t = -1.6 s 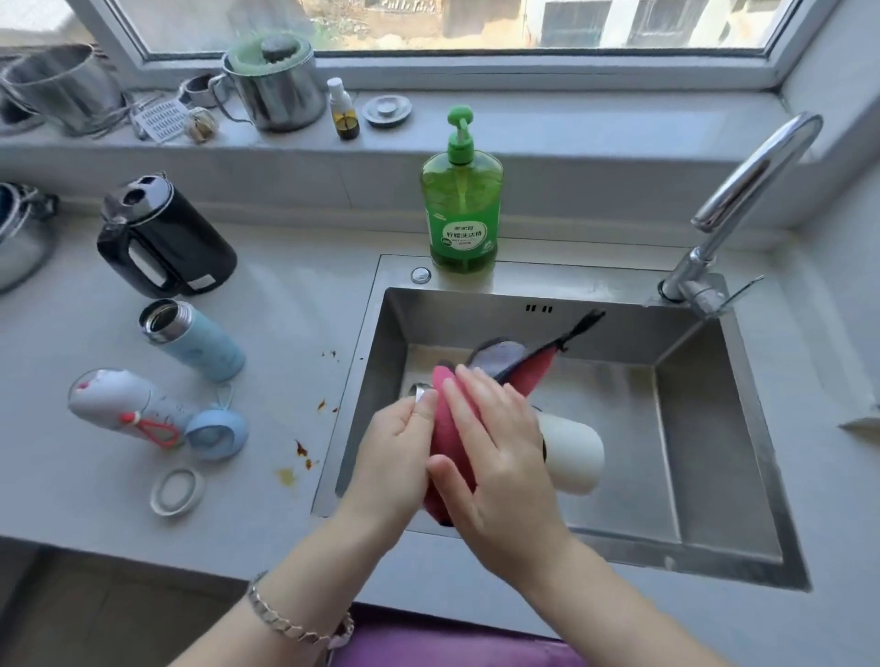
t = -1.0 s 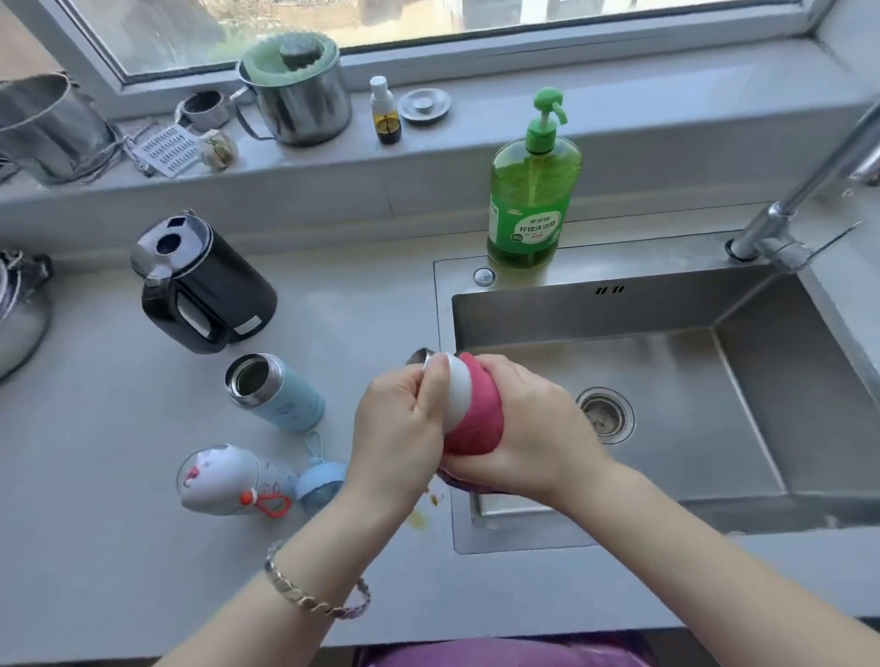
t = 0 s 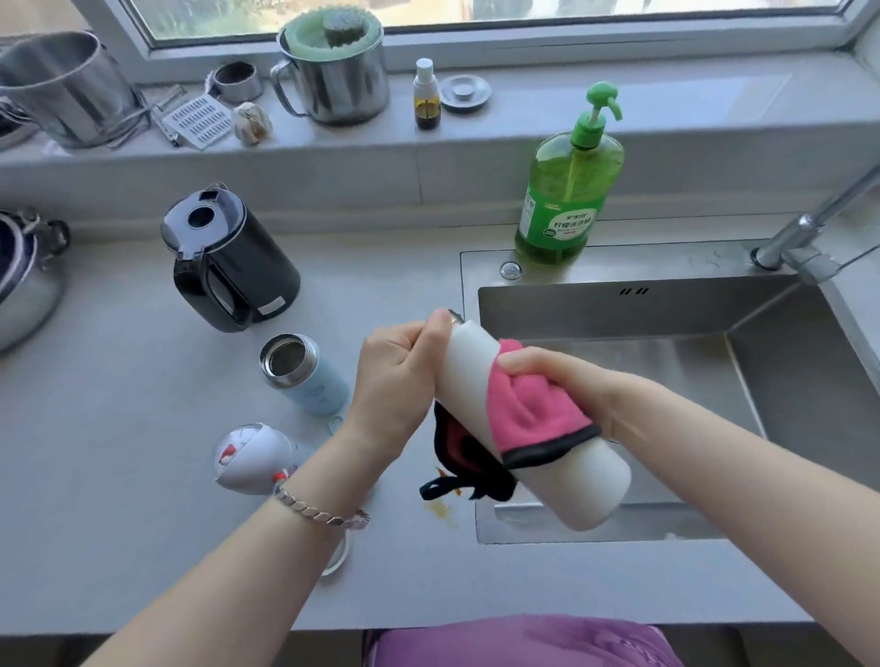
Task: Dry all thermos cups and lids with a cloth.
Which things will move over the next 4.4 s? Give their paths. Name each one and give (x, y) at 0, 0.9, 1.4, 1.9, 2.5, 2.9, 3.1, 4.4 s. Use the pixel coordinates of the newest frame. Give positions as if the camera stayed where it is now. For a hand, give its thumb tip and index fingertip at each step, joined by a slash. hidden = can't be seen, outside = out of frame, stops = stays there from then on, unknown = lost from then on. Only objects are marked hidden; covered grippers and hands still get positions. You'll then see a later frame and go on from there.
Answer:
pink cloth with black trim: (529, 413) (582, 424) (605, 478) (598, 433) (511, 460) (442, 436) (411, 438) (471, 528)
tall plain white thermos: (523, 426) (493, 398) (520, 398) (561, 482) (358, 424) (92, 471) (148, 419) (176, 409)
flat white thermos lid: (337, 554) (337, 554) (337, 554) (337, 554) (337, 554) (337, 554) (337, 554) (340, 517)
left hand: (450, 307)/(438, 368) (388, 336)/(408, 383) (476, 332)/(428, 296) (576, 445)/(539, 376) (430, 444)/(334, 373) (136, 459)/(43, 434) (174, 412)/(116, 383) (360, 533)/(333, 493)
right hand: (487, 394)/(474, 410) (607, 365)/(540, 382) (622, 466)/(586, 406) (525, 425)/(509, 453) (491, 424)/(490, 426) (430, 407)/(422, 415) (400, 408)/(392, 413) (478, 486)/(453, 490)

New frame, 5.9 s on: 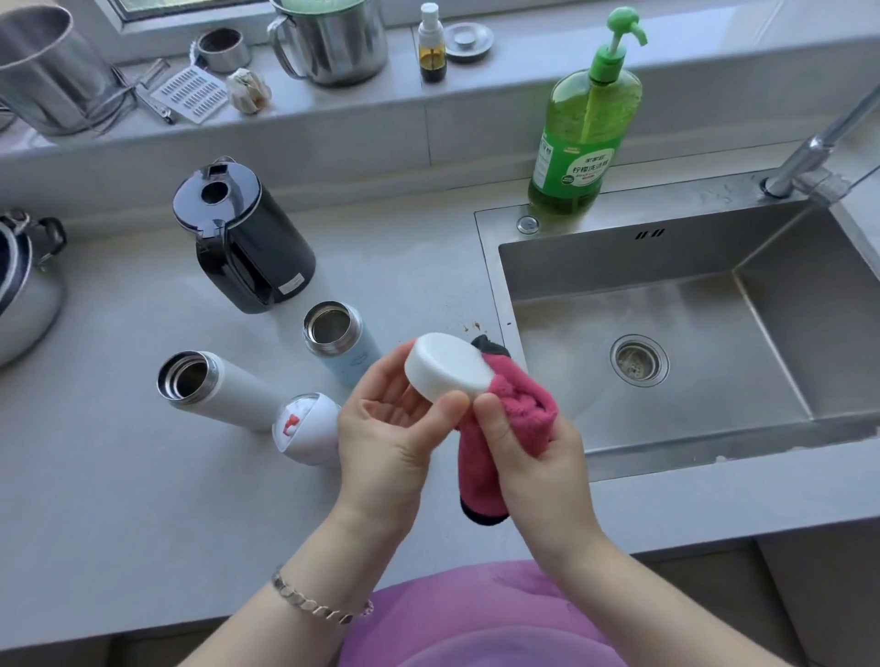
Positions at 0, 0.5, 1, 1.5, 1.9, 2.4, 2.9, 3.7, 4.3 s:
pink cloth with black trim: (506, 426) (535, 410) (529, 440) (482, 439) (485, 429) (504, 447) (451, 423) (541, 426) (511, 429)
flat white thermos lid: (448, 367) (437, 406) (479, 467) (219, 503) (224, 477) stops
domed white lid with red strap: (307, 428) (307, 428) (307, 428) (307, 428) (307, 428) (310, 422) (409, 395) (488, 387) (462, 417)
left hand: (473, 417)/(430, 348) (460, 455)/(443, 370) (490, 505)/(487, 376) (255, 502)/(183, 473) (253, 467)/(198, 445) (314, 450)/(308, 383) (462, 449)/(430, 344) (519, 443)/(486, 332) (504, 470)/(503, 370)
right hand: (471, 390)/(478, 363) (531, 346)/(508, 372) (511, 379)/(471, 394) (466, 387)/(458, 404) (461, 388)/(461, 405) (489, 401)/(480, 415) (403, 415)/(418, 350) (523, 351)/(475, 361) (479, 371)/(476, 365)

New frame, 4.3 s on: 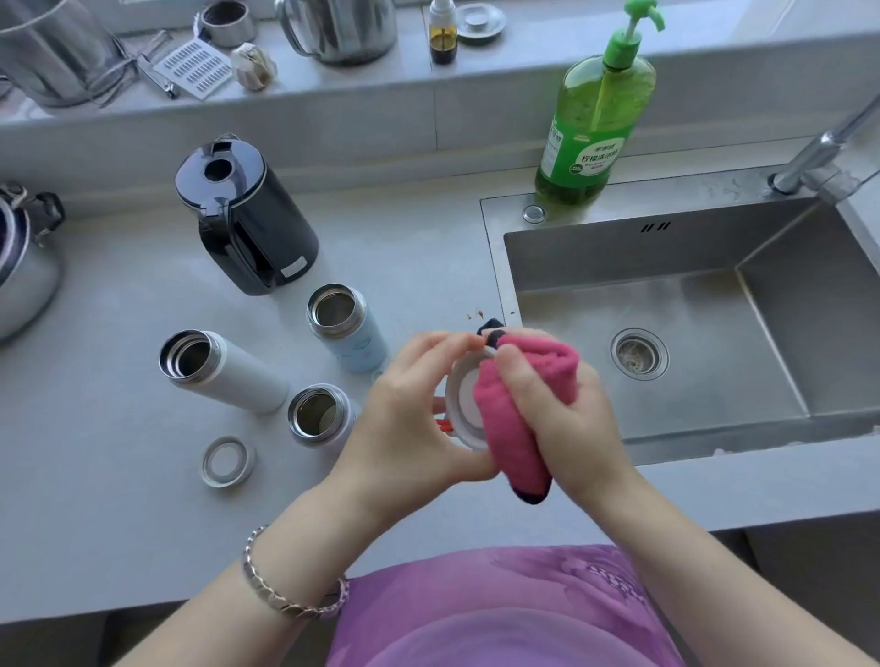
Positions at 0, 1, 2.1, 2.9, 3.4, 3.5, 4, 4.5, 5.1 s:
pink cloth with black trim: (520, 413) (531, 396) (462, 394) (506, 420) (571, 415) (570, 396) (703, 273) (740, 308) (505, 365)
domed white lid with red strap: (470, 400) (500, 445) (155, 418) (182, 407) stops
short white patterned thermos: (323, 417) (323, 417) (323, 417) (326, 410) (378, 383) (461, 371) (654, 309) (649, 312) (516, 359)
left hand: (511, 454)/(513, 354) (522, 487)/(503, 378) (187, 423)/(134, 400) (340, 414)/(321, 370) (358, 411)/(320, 359) (416, 411)/(396, 349) (519, 375)/(520, 348) (516, 366)/(518, 361) (464, 355)/(490, 384)
right hand: (489, 354)/(485, 349) (479, 359)/(487, 357) (432, 364)/(434, 366) (506, 379)/(489, 386) (579, 368)/(551, 376) (590, 341)/(537, 350) (651, 288)/(674, 238) (680, 281)/(696, 260) (488, 372)/(473, 331)

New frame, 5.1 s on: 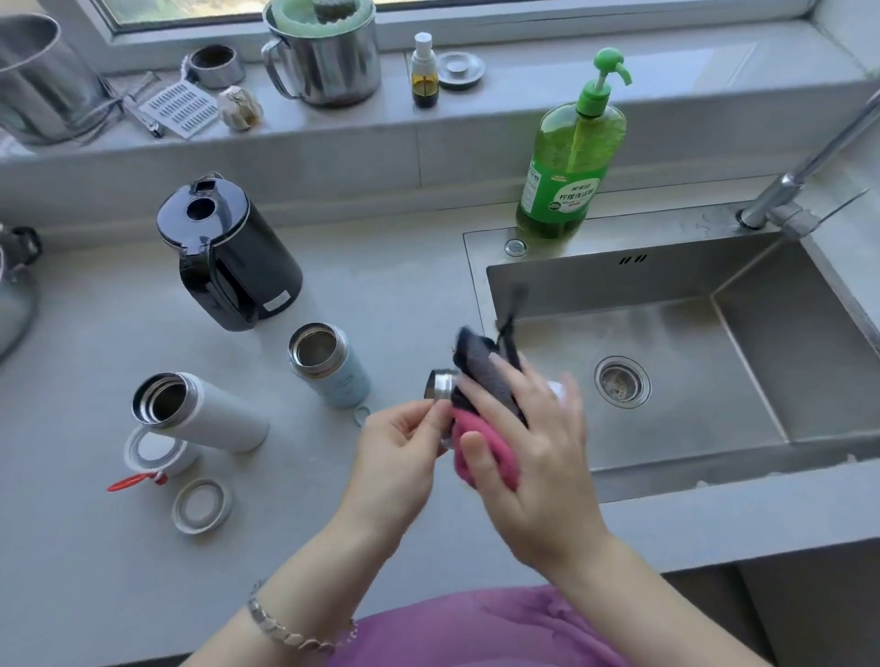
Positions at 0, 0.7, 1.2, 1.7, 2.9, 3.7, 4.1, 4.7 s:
pink cloth with black trim: (484, 413) (519, 423) (568, 439) (562, 450) (517, 443) (505, 448) (514, 448) (494, 481)
short white patterned thermos: (495, 406) (480, 441) (477, 383) (489, 416) (462, 451) (455, 454) (456, 444) (423, 413)
left hand: (444, 399)/(470, 428) (438, 387)/(455, 410) (423, 342)/(423, 361) (431, 399)/(437, 407) (494, 459)/(443, 366) (507, 474)/(453, 397) (520, 493)/(464, 372) (467, 392)/(394, 373)
right hand: (466, 422)/(452, 376) (465, 382)/(472, 401) (547, 370)/(475, 385) (529, 378)/(487, 401) (488, 359)/(455, 420) (503, 397)/(458, 423) (481, 379)/(457, 388) (474, 434)/(436, 418)

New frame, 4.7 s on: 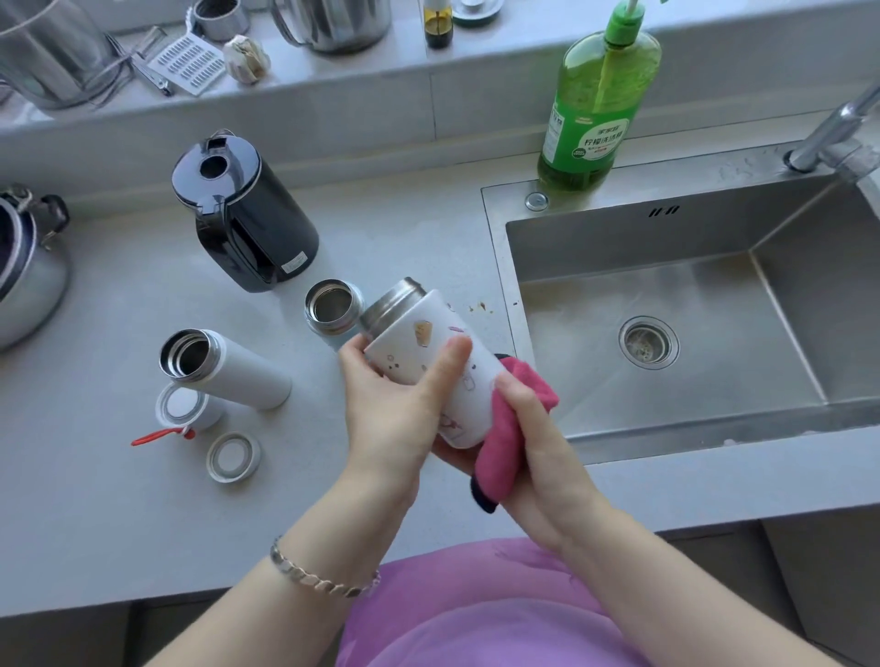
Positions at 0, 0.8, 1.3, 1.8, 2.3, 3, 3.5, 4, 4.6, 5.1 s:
pink cloth with black trim: (509, 429) (544, 392) (470, 410) (498, 431) (510, 429) (629, 422) (601, 369) (574, 370) (591, 405) (521, 382)
short white patterned thermos: (437, 363) (493, 433) (382, 364) (270, 438) (265, 432) stops
domed blue lid with loop: (408, 425) (408, 425) (408, 425) (408, 425) (408, 425) (519, 327) (553, 342) (524, 351) (542, 415) (481, 380)
left hand: (481, 337)/(408, 324) (499, 470)/(469, 366) (412, 395)/(346, 327) (295, 449)/(253, 405) (363, 430)/(348, 392) (544, 344)/(499, 284) (600, 326)/(562, 331) (586, 375)/(532, 320) (566, 481)/(557, 360) (509, 355)/(502, 368)
right hand: (488, 381)/(451, 369) (488, 354)/(470, 391) (445, 367)/(438, 384) (464, 401)/(465, 405) (481, 402)/(481, 402) (601, 387)/(603, 377) (589, 346)/(570, 318) (551, 323)/(526, 346) (528, 354)/(520, 380) (495, 367)/(472, 337)

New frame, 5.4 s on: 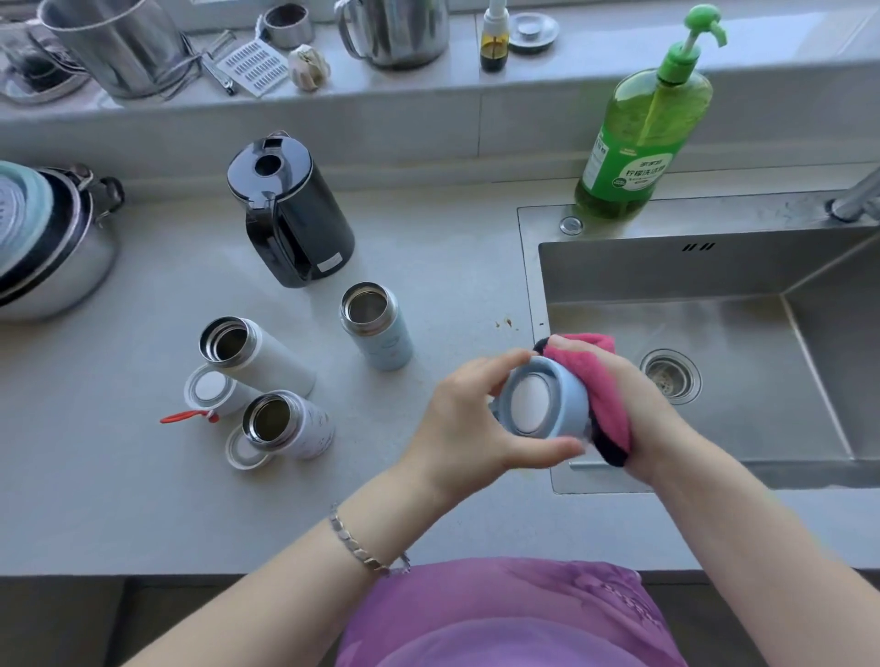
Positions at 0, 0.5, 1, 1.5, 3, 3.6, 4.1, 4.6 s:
pink cloth with black trim: (594, 392) (623, 419) (586, 430) (600, 388) (577, 447) (539, 457) (486, 453) (436, 461)
domed blue lid with loop: (545, 404) (573, 411) (545, 414) (536, 438) (506, 439) (485, 414) (219, 528) (215, 494)
left hand: (584, 449)/(559, 364) (574, 428)/(477, 332) (531, 416)/(510, 379) (525, 453)/(516, 397) (536, 495)/(520, 353) (501, 449)/(482, 372) (244, 539)/(212, 494) (230, 490)/(211, 430)
right hand: (545, 340)/(552, 351) (596, 406)/(599, 369) (532, 442)/(547, 368) (574, 351)/(581, 315) (513, 400)/(510, 402) (523, 405)/(508, 415) (471, 413)/(468, 429) (423, 427)/(417, 438)

